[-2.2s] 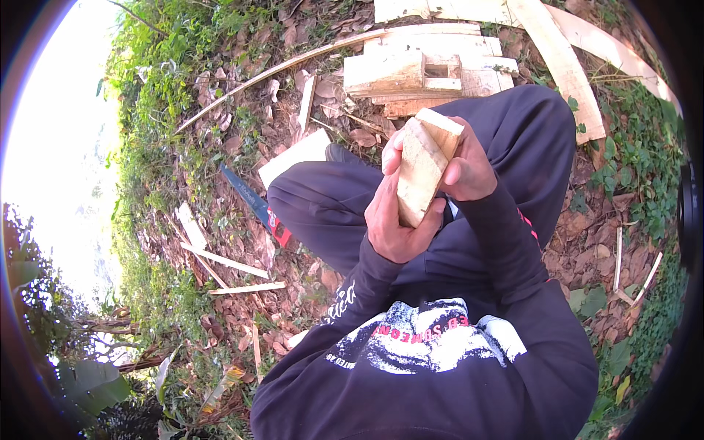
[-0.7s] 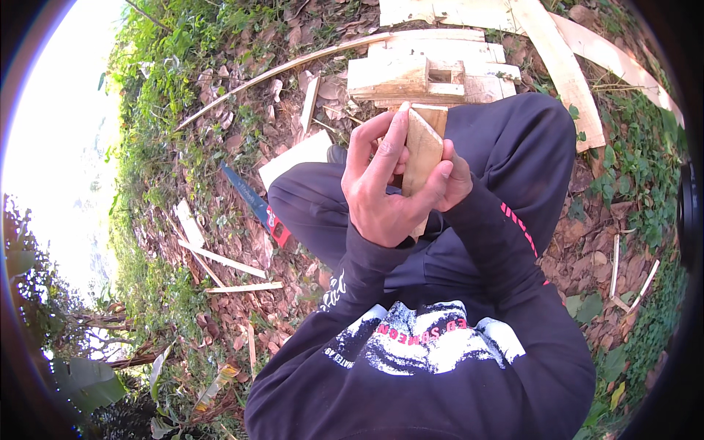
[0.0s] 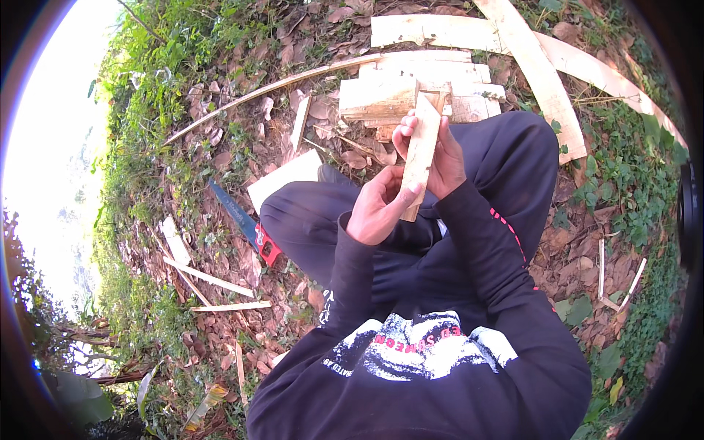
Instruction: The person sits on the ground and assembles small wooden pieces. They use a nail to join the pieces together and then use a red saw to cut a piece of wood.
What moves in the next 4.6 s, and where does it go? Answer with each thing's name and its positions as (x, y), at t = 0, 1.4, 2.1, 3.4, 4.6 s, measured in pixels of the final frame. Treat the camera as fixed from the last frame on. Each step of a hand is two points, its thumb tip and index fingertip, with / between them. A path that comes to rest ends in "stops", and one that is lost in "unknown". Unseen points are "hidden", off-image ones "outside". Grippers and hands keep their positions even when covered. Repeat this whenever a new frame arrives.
short angle-cut wooden slat: (419, 154) (535, 188) (539, 187) (534, 183) (552, 204)
short angle-cut wooden slat: (433, 110) (538, 151) (543, 160) (538, 149) (550, 196)
wooden block assembly with a rectangular opening: (391, 101) (401, 90) (396, 114) (351, 98) (407, 113)
left hand: (416, 182)/(416, 180) (409, 104)/(412, 98) (356, 125)/(355, 83) (322, 113)/(322, 66) (462, 119)/(460, 122)
right hand: (452, 116)/(412, 111) (540, 175)/(530, 166) (541, 182)/(529, 174) (540, 175)/(528, 167) (562, 192)/(552, 178)

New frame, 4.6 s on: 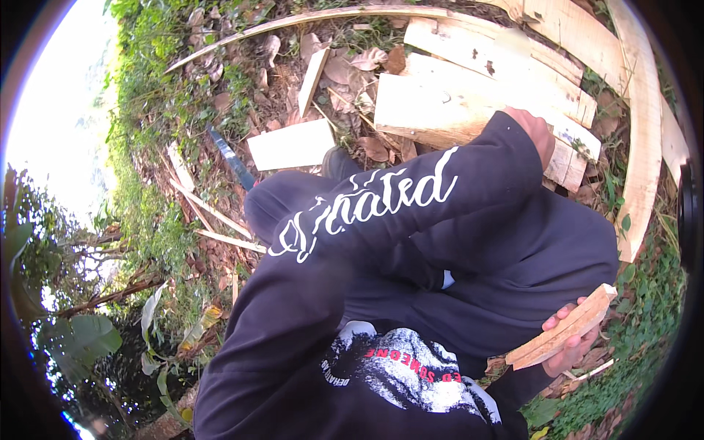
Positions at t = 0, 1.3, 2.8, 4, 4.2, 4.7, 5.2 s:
short angle-cut wooden slat: (559, 332) (565, 299) (420, 123) (438, 94) (432, 99) (440, 104) (438, 104)
wooden block assembly with a rectangular opening: (456, 115) (444, 106) stops
metal nail: hidden hidden hidden (335, 115) (341, 118) (370, 114) (376, 108)
left hand: (528, 150)/(524, 150) (483, 106)/(480, 101) (417, 117)/(402, 83) (328, 130)/(331, 114) (332, 128)/(339, 115) (356, 121)/(362, 121) (362, 114)/(375, 121)
right hand: (572, 339)/(582, 293) (584, 294)/(594, 261) (399, 153)/(429, 114) (458, 114)/(441, 82) (457, 118)/(438, 84) (454, 125)/(442, 92) (453, 128)/(434, 90)

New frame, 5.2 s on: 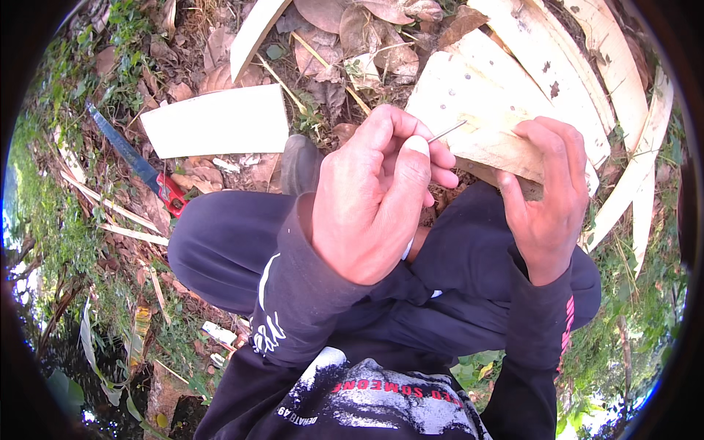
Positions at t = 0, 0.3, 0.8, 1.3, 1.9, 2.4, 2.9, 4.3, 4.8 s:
metal nail: (445, 132) (446, 131) (442, 131) (443, 132) (448, 136) (448, 139) (476, 124) (447, 138) (489, 121)
left hand: (423, 139)/(429, 147) (418, 138)/(428, 145) (413, 142)/(426, 145) (415, 139)/(428, 147) (420, 149)/(429, 148) (419, 149)/(428, 149) (442, 135)/(465, 121) (415, 133)/(426, 124) (463, 109)/(453, 112)

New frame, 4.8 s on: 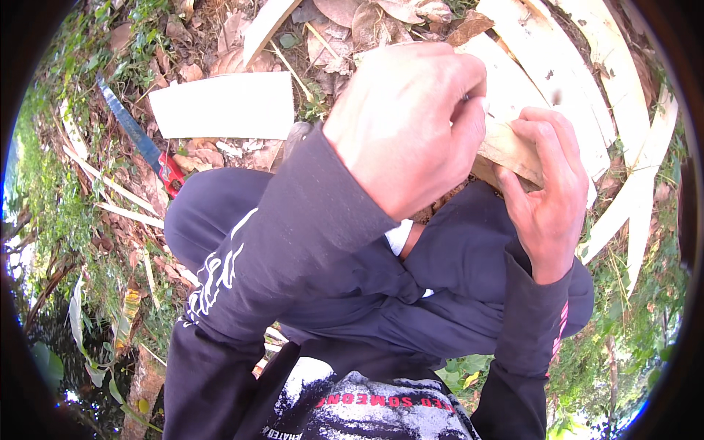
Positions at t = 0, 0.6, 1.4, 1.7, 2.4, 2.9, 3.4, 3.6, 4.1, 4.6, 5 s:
short angle-cut wooden slat: (515, 139) (514, 139) (504, 137) (505, 131) (518, 140) (508, 131) (551, 141) (585, 140) (548, 179) (429, 11) (438, 5)
short angle-cut wooden slat: hidden hidden hidden hidden hidden hidden (501, 130) (501, 130) (502, 131) (503, 132) (524, 136)
left hand: (465, 102)/(455, 104) (476, 115)/(461, 111) (433, 133)/(407, 140) (408, 108)/(390, 127) (484, 112)/(459, 107) (387, 137)/(368, 148) (403, 45)/(397, 67) (389, 29)/(397, 33) (508, 181)/(501, 131) (424, 28)/(400, 15) (420, 30)/(397, 23)
right hand: (510, 170)/(519, 131) (509, 169)/(518, 129) (511, 165)/(522, 130) (515, 163)/(527, 131) (509, 166)/(520, 127) (514, 158)/(527, 126) (534, 145)/(561, 115) (572, 142)/(590, 112) (612, 161)/(593, 117) (509, 155)/(527, 120) (516, 147)/(543, 116)

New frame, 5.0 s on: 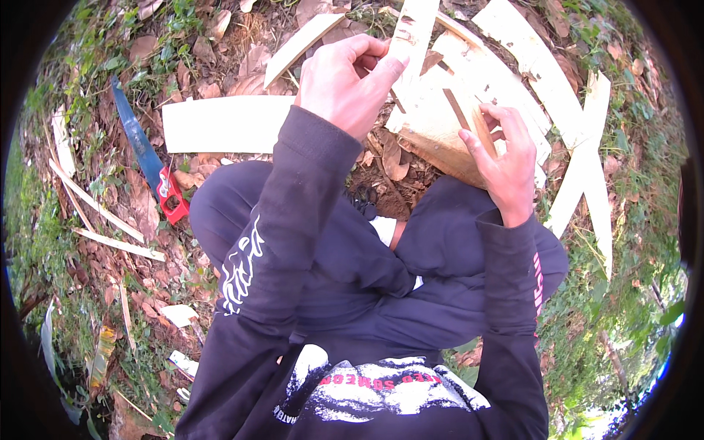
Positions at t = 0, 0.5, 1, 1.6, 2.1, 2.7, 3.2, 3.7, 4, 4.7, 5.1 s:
short angle-cut wooden slat: (410, 46) (440, 55) (496, 126) (486, 128) (514, 135) (518, 137) (498, 125) (467, 121) stops
short angle-cut wooden slat: (470, 123) (518, 119) (520, 97) (502, 99) (508, 125) (516, 127) (484, 113) (453, 116) (456, 121) hidden hidden
metal nail: hidden hidden hidden hidden hidden hidden (413, 69) hidden hidden hidden (450, 95)
left hand: (402, 61)/(386, 59) (424, 83)/(417, 78) (473, 150)/(461, 134) (470, 153)/(455, 132) (497, 179)/(478, 150) (496, 166)/(480, 132) (436, 93)/(433, 82) (436, 102)/(432, 89) (446, 102)/(440, 88) unknown
right hand: (466, 134)/(481, 110) (521, 120)/(523, 100) (522, 119)/(505, 100) (510, 123)/(492, 103) (546, 132)/(512, 92) (554, 128)/(520, 103) (486, 134)/(495, 127) (457, 135)/(478, 117) stops

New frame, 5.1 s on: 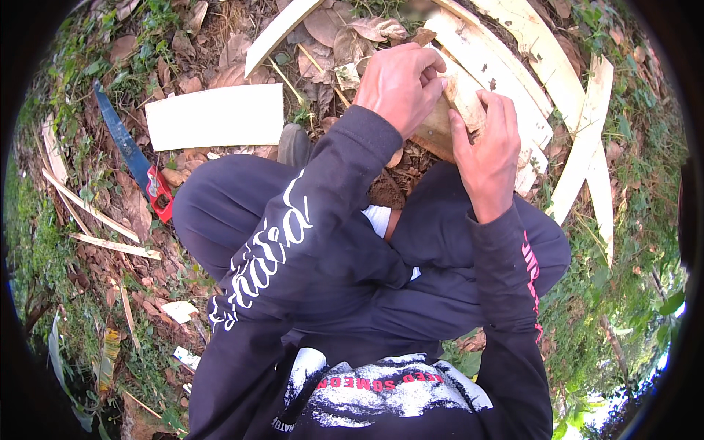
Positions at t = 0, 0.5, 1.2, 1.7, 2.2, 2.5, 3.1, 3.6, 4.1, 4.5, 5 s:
short angle-cut wooden slat: (466, 102) (467, 101) (467, 101) (468, 101) (466, 101) (465, 101) (465, 101) (466, 103) (467, 105) (462, 102) (456, 120)
metal nail: (445, 76) (445, 75) (446, 76) (445, 75) (443, 76) (442, 74) (442, 75) (443, 75) (443, 76) (418, 46) (412, 74)
left hand: (442, 82)/(436, 69) (444, 82)/(438, 69) (442, 82)/(437, 68) (442, 81)/(437, 70) (443, 82)/(437, 74) (442, 81)/(437, 68) (441, 81)/(436, 67) (441, 81)/(437, 70) (440, 82)/(436, 72) (429, 74)/(426, 62) (411, 85)/(405, 77)

